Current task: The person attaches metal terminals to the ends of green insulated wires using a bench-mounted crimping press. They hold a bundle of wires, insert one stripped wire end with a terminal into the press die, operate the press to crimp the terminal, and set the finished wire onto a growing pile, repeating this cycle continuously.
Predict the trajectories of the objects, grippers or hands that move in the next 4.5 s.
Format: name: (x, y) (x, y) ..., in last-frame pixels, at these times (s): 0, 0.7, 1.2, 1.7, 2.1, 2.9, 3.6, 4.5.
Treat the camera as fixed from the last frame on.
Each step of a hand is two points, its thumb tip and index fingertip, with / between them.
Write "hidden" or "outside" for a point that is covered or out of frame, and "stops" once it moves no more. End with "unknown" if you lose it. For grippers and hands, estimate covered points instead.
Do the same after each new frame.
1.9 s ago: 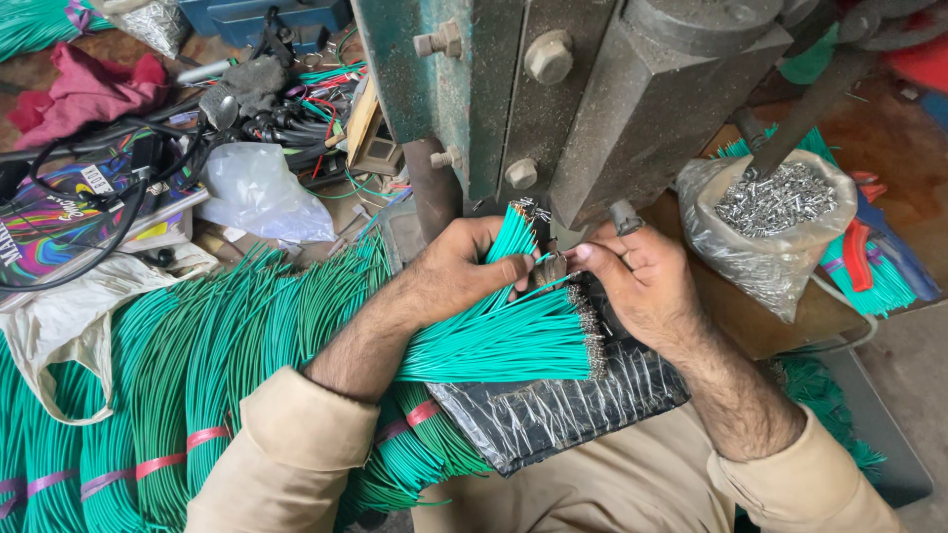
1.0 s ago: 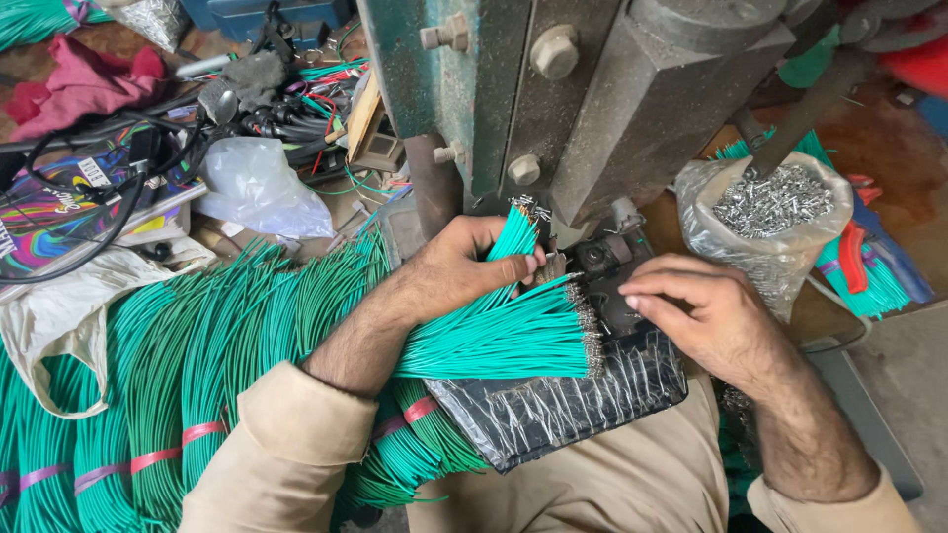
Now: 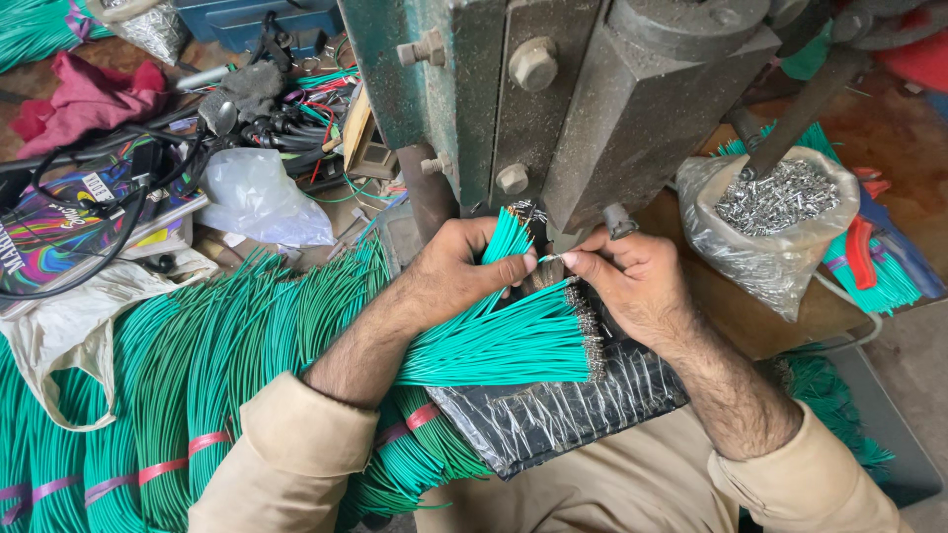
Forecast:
small handful of silver metal terminals: hidden hidden hidden hidden hidden hidden (798, 195) (620, 323)
left hand: (534, 265)/(530, 268) (532, 273)/(529, 273) (530, 268)/(528, 271) (530, 267)/(525, 272) (531, 269)/(531, 271) (537, 288)/(532, 273) (537, 287)/(535, 270) (530, 268)/(528, 276)
right hand: (572, 261)/(568, 257) (617, 333)/(611, 312) (593, 263)/(582, 251) (578, 256)/(575, 252) (573, 259)/(569, 256) (733, 206)/(738, 194) (784, 179)/(776, 169) (655, 298)/(642, 283)

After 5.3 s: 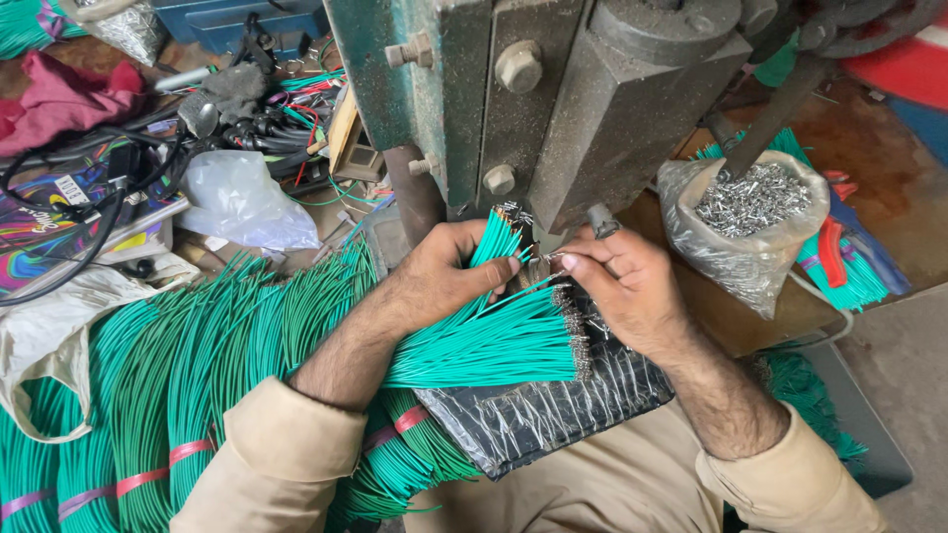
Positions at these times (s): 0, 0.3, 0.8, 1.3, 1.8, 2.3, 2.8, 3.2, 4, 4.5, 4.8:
right hand: (575, 264)/(571, 248) (558, 262)/(552, 255) (557, 261)/(553, 258) (612, 304)/(617, 296) (561, 256)/(554, 255) (565, 274)/(557, 262) (614, 268)/(613, 259) (567, 258)/(558, 253) (599, 320)/(591, 304) (570, 265)/(564, 253) (560, 261)/(553, 255)

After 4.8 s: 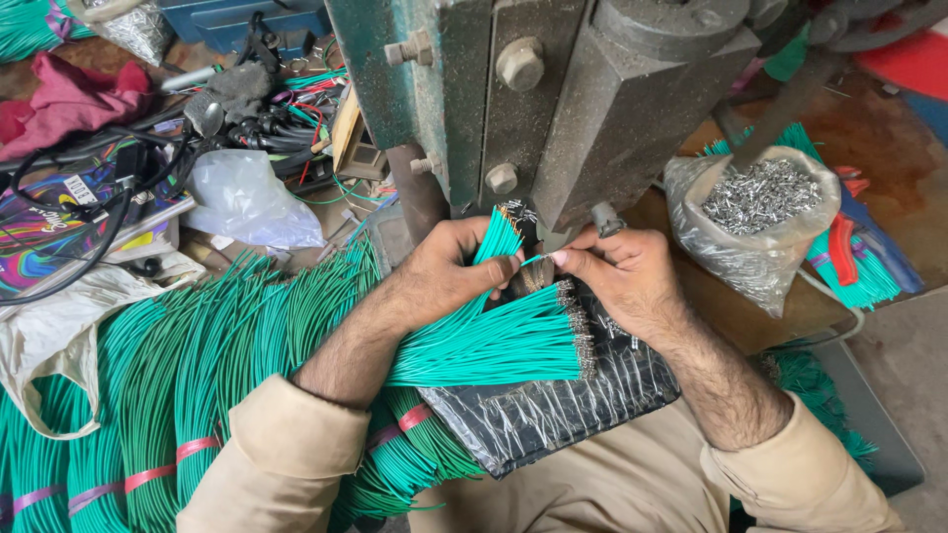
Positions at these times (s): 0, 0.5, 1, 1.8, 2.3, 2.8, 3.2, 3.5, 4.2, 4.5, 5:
left hand: (515, 267)/(518, 266) (526, 286)/(518, 273) (525, 271)/(520, 270) (524, 270)/(525, 270) (522, 269)/(518, 268) (522, 278)/(526, 269) (526, 273)/(523, 273) (527, 297)/(521, 272) (504, 267)/(508, 271) (486, 269)/(489, 275) (485, 269)/(480, 286)
right hand: (564, 259)/(558, 254) (595, 282)/(582, 271) (599, 264)/(587, 257) (591, 286)/(580, 280) (605, 266)/(595, 254) (562, 261)/(557, 255) (563, 262)/(559, 255) (662, 273)/(653, 260) (697, 286)/(698, 264) (710, 291)/(713, 275) (676, 272)/(673, 257)

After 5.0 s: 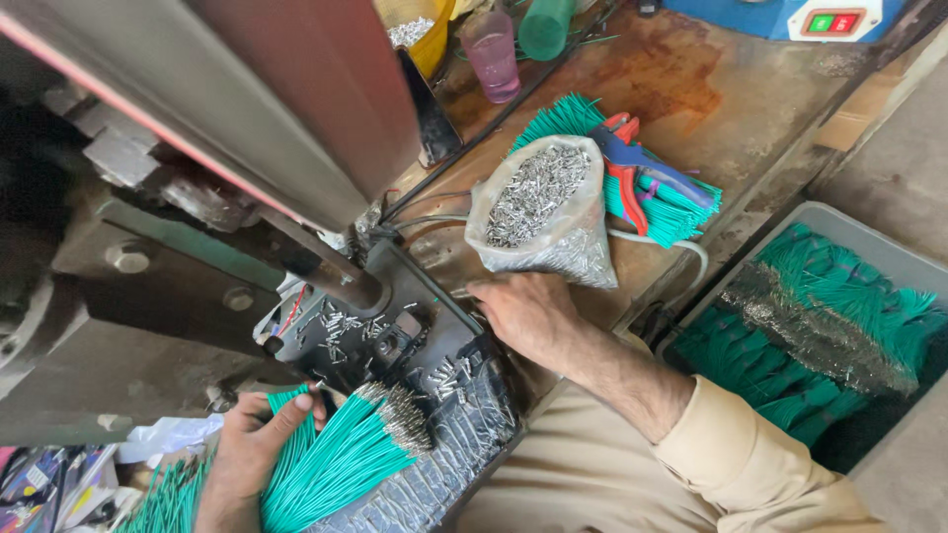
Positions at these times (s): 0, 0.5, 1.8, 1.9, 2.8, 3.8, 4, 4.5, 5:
bundle of green insulated wires: (329, 453) (323, 464) (304, 464) stops
right hand: (483, 308)/(478, 294) (481, 316)/(482, 305) (352, 361)/(349, 356) (354, 363)/(355, 359) (437, 367)/(424, 353) (358, 363)/(359, 361) (362, 362)/(362, 359) (395, 361)/(388, 352) (340, 392)/(337, 381)

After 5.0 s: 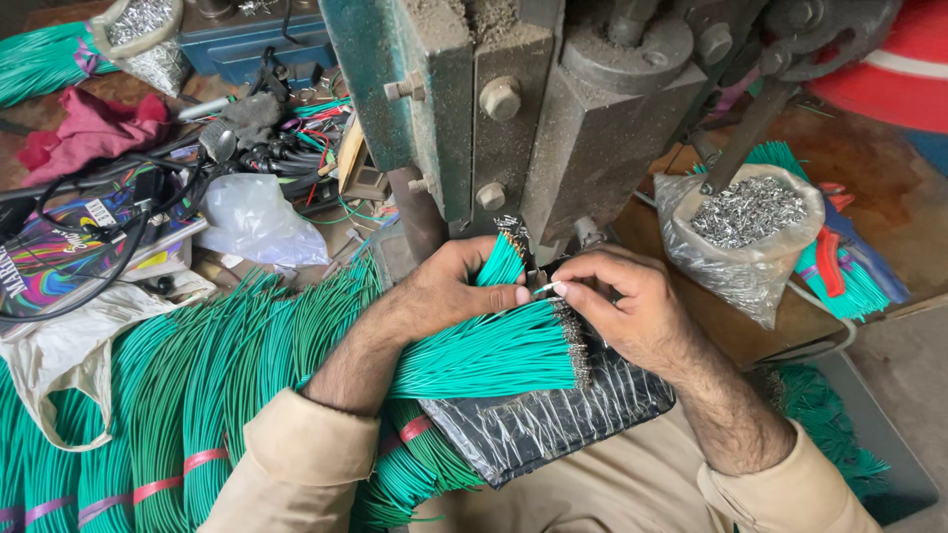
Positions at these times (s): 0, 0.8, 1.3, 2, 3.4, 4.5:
left hand: (525, 300)/(524, 283) (522, 300)/(520, 304) (520, 290)/(520, 290) (511, 281)/(510, 286) (520, 285)/(517, 285) (521, 294)/(520, 280)
right hand: (564, 290)/(562, 278) (557, 274)/(551, 272) (614, 284)/(609, 275) (560, 270)/(555, 267) (604, 276)/(595, 265) (599, 316)/(589, 300)

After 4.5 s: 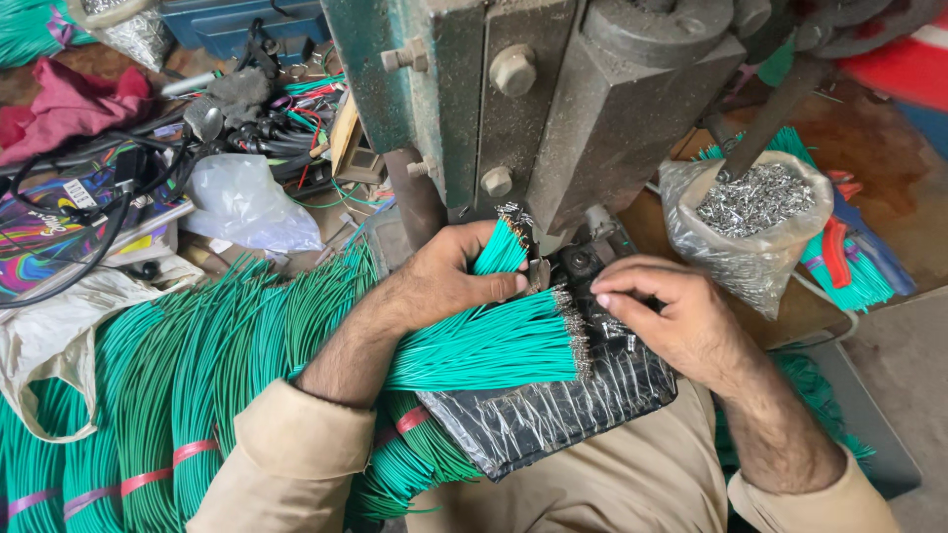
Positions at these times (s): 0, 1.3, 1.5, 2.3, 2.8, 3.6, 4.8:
right hand: (603, 307)/(593, 290) (556, 262)/(557, 261) (564, 272)/(556, 261) (575, 264)/(567, 252) (558, 263)/(556, 260) (617, 297)/(618, 289) (567, 277)/(559, 266)

